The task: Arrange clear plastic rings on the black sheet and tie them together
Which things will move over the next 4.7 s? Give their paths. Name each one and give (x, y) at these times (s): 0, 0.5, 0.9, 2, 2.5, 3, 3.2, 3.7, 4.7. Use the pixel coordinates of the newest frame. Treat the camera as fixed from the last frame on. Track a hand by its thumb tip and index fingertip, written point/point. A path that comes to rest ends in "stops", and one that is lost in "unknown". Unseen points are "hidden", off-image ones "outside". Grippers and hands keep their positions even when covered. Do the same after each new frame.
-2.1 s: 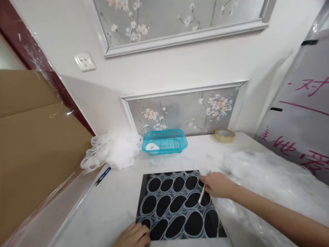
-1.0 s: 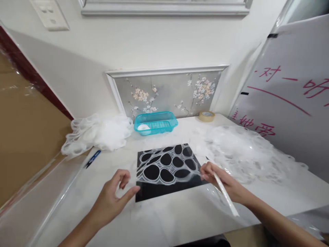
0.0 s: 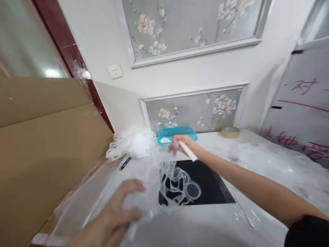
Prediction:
clear plastic ring sheet: (174, 184) (186, 158) (190, 165) (188, 175) stops
flat white stick tool: (187, 150) (216, 143) (237, 138) (191, 189) (190, 192) (192, 218) (188, 211) (207, 204) (219, 183)
left hand: (131, 211)/(143, 209) (136, 138)/(129, 133) (164, 134)/(168, 124) (168, 220)/(171, 215) (169, 221)/(172, 214) (171, 222)/(172, 212) (170, 223)/(171, 215) (181, 237)/(182, 212) (180, 242)/(182, 214)

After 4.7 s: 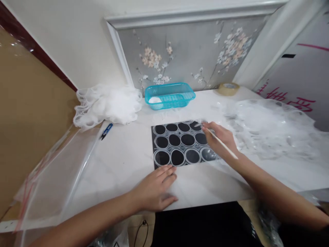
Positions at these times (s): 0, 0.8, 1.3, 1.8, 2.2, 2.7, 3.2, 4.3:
clear plastic ring sheet: (184, 141) (187, 139) (187, 139) (186, 139) (189, 137) (189, 137) (190, 137) (188, 136)
flat white stick tool: (222, 143) (222, 162) (223, 178) (264, 151) (239, 160) (239, 161) (287, 143) (248, 157)
left hand: (178, 201)/(178, 175) (195, 192)/(193, 170) (196, 197)/(193, 169) (200, 196)/(196, 171) (214, 185)/(207, 162) (215, 185)/(207, 163) (216, 189)/(208, 164) (218, 174)/(213, 156)
right hand: (198, 135)/(194, 137) (200, 160)/(200, 162) (198, 166)/(194, 167) (233, 139)/(230, 141) (215, 154)/(214, 157) (214, 156)/(211, 158) (255, 129)/(249, 131) (222, 150)/(220, 152)

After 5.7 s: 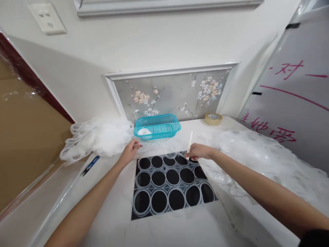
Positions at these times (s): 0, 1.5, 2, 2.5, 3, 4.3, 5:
flat white stick tool: (190, 145) (163, 175) (163, 207) (166, 175) (163, 181) (163, 178) (190, 143)
left hand: (142, 144)/(141, 145) (146, 216)/(146, 208) (138, 200)/(136, 208) (145, 192)/(148, 193) (145, 191)/(144, 198) (144, 191)/(144, 196) (142, 196)/(141, 202)
right hand: (183, 157)/(189, 158) (146, 191)/(146, 192) (147, 199)/(144, 201) (146, 183)/(148, 188) (145, 189)/(145, 193) (144, 187)/(144, 191) (174, 148)/(172, 150)

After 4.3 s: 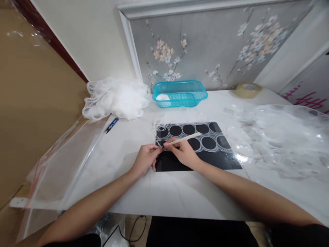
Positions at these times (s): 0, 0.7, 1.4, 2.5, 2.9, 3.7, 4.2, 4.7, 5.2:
clear plastic ring sheet: (191, 137) (189, 137) (192, 137) (193, 136) (191, 136) (196, 137) (184, 139) (191, 133) (191, 133)
flat white stick tool: (184, 139) (220, 108) (199, 137) (199, 161) (207, 134) (188, 128) stops
blue thread snips: (112, 125) (112, 125) (112, 125) (112, 125) (112, 125) (108, 130) (146, 119) (183, 147) (187, 147)
left hand: (164, 148)/(163, 153) (161, 152)/(161, 157) (183, 173)/(185, 161) (182, 173)/(182, 159) (177, 152)/(178, 149) (174, 160)/(176, 160) (172, 153)/(176, 151) (173, 148)/(177, 148) (177, 149)/(178, 149)
right hand: (165, 144)/(164, 149) (200, 112)/(195, 114) (183, 145)/(182, 148) (183, 154)/(179, 155) (189, 140)/(189, 143) (107, 133)/(107, 129) (142, 122)/(143, 121) (180, 153)/(181, 153) (182, 150)/(184, 153)

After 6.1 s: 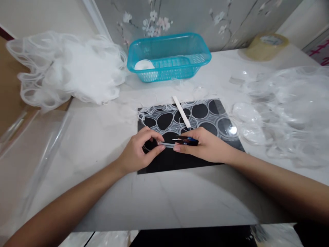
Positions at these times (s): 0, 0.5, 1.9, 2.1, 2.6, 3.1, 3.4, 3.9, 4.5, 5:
blue thread snips: (185, 141) (186, 144) (177, 148) (176, 148) (176, 150) stops
left hand: (162, 147)/(163, 143) (168, 147)/(170, 149) (164, 145)/(166, 148) (164, 146)/(165, 148) stops
right hand: (174, 150)/(186, 152) (173, 154)/(184, 155) (176, 143)/(189, 160) (177, 142)/(188, 159) (175, 145)/(188, 162) (176, 145)/(188, 160) (175, 145)/(188, 160) (175, 146)/(188, 160) (175, 144)/(184, 162) (174, 146)/(185, 162)

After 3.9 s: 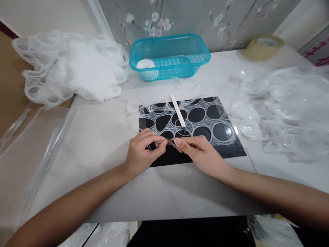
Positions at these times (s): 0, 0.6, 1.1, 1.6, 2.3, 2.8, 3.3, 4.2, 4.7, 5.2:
clear plastic ring sheet: (185, 119) (186, 119) (185, 120) (185, 121) (183, 121) (184, 120) (180, 136) (178, 130) (177, 123) (178, 128)
blue thread snips: (175, 143) (176, 144) (176, 145) (175, 145) (180, 136) (175, 140) (108, 121) (81, 124) stops
left hand: (165, 141)/(167, 145) (165, 140)/(166, 144) (165, 141)/(166, 144) (165, 140)/(167, 144) (165, 142)/(166, 145) (164, 145)/(166, 147) (166, 159)/(163, 157) (158, 161)/(162, 159) unknown
right hand: (175, 139)/(188, 153) (176, 137)/(184, 155) (175, 139)/(185, 155) (174, 138)/(185, 155) (182, 130)/(186, 147) (178, 131)/(180, 150) (104, 127)/(106, 122) (178, 118)/(171, 111) (196, 132)/(186, 129) (193, 134)/(183, 133)

